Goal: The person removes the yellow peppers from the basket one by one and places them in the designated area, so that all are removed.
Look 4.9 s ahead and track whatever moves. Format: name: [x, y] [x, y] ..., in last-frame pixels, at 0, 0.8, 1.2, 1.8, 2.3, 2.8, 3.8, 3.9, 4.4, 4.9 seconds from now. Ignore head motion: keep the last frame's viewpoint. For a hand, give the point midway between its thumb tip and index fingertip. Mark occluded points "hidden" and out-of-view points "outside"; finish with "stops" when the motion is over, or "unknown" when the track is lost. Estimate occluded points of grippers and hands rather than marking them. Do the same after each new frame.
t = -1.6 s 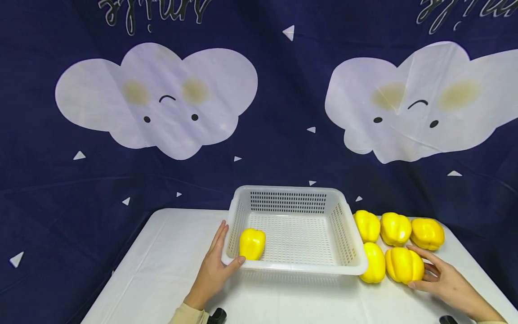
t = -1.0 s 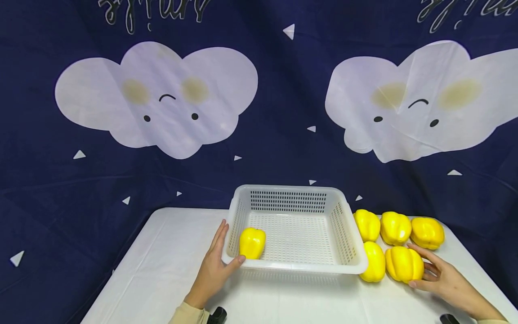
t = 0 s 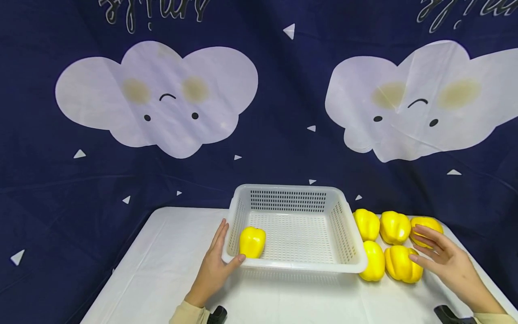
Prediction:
right hand: [413, 240] [371, 221] [348, 210] [323, 202] [300, 203] [276, 211] [258, 236] [257, 237] stops

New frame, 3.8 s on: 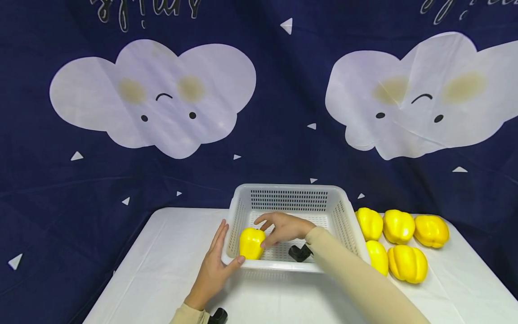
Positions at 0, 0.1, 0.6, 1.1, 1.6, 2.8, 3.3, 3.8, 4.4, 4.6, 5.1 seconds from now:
yellow bell pepper: [252, 244] [252, 244] [253, 241] [252, 239] [253, 239] [252, 233] [260, 224] [272, 220] [288, 222] [294, 222] [312, 227]
right hand: [258, 236] [257, 238] [255, 240] [254, 239] [253, 240] [253, 232] [261, 224] [272, 220] [289, 221] [295, 223] [315, 227]

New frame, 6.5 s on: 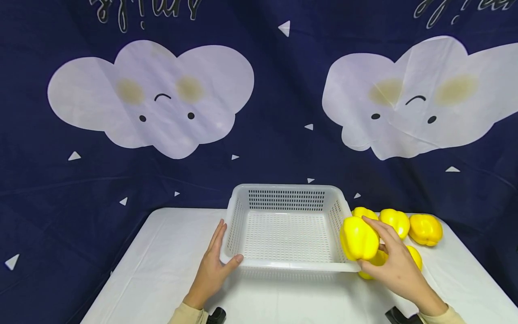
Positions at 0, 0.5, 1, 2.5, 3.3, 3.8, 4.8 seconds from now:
yellow bell pepper: [359, 238] [379, 242] [397, 247] [435, 249] [445, 256] [445, 262] [442, 265]
right hand: [362, 238] [383, 243] [401, 248] [439, 249] [451, 257] [450, 262] [447, 266]

